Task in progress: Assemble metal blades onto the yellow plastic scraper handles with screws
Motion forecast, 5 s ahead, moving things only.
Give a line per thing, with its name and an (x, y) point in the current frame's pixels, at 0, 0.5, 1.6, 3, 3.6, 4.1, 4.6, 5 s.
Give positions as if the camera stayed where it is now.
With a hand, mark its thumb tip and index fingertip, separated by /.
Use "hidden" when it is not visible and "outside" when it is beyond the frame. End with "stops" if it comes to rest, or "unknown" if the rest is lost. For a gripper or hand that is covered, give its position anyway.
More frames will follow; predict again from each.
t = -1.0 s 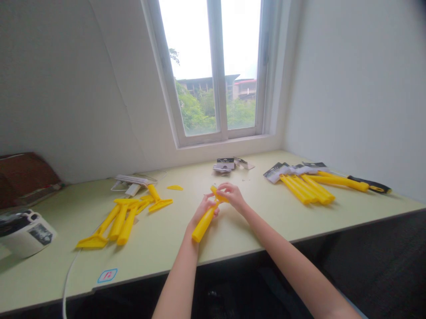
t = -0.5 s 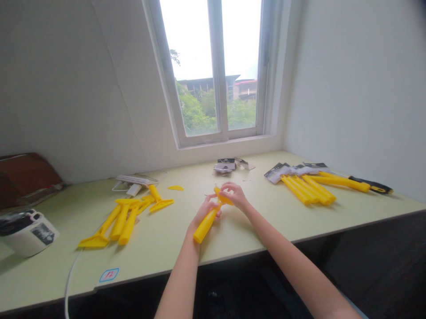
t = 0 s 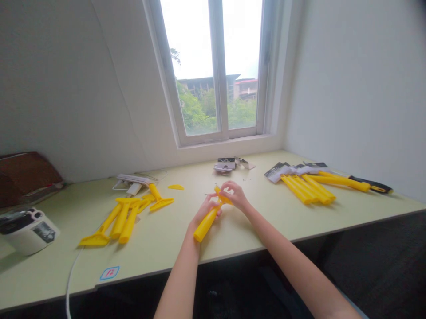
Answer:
right hand: (220, 191)/(221, 192) (232, 182)/(230, 184) (239, 188)/(237, 189) (222, 195)/(221, 195) stops

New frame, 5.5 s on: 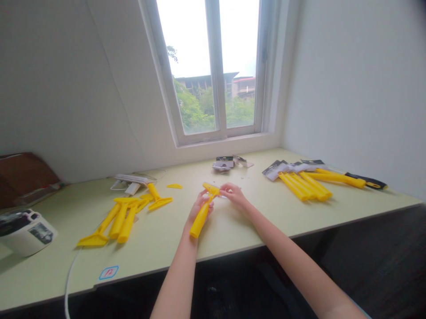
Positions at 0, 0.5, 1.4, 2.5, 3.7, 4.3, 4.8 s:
left hand: (210, 197)/(210, 187) (210, 198)/(209, 187) (202, 195)/(200, 188) stops
right hand: (220, 191)/(221, 193) (221, 191)/(221, 192) (221, 195)/(222, 196) (233, 183)/(227, 185) stops

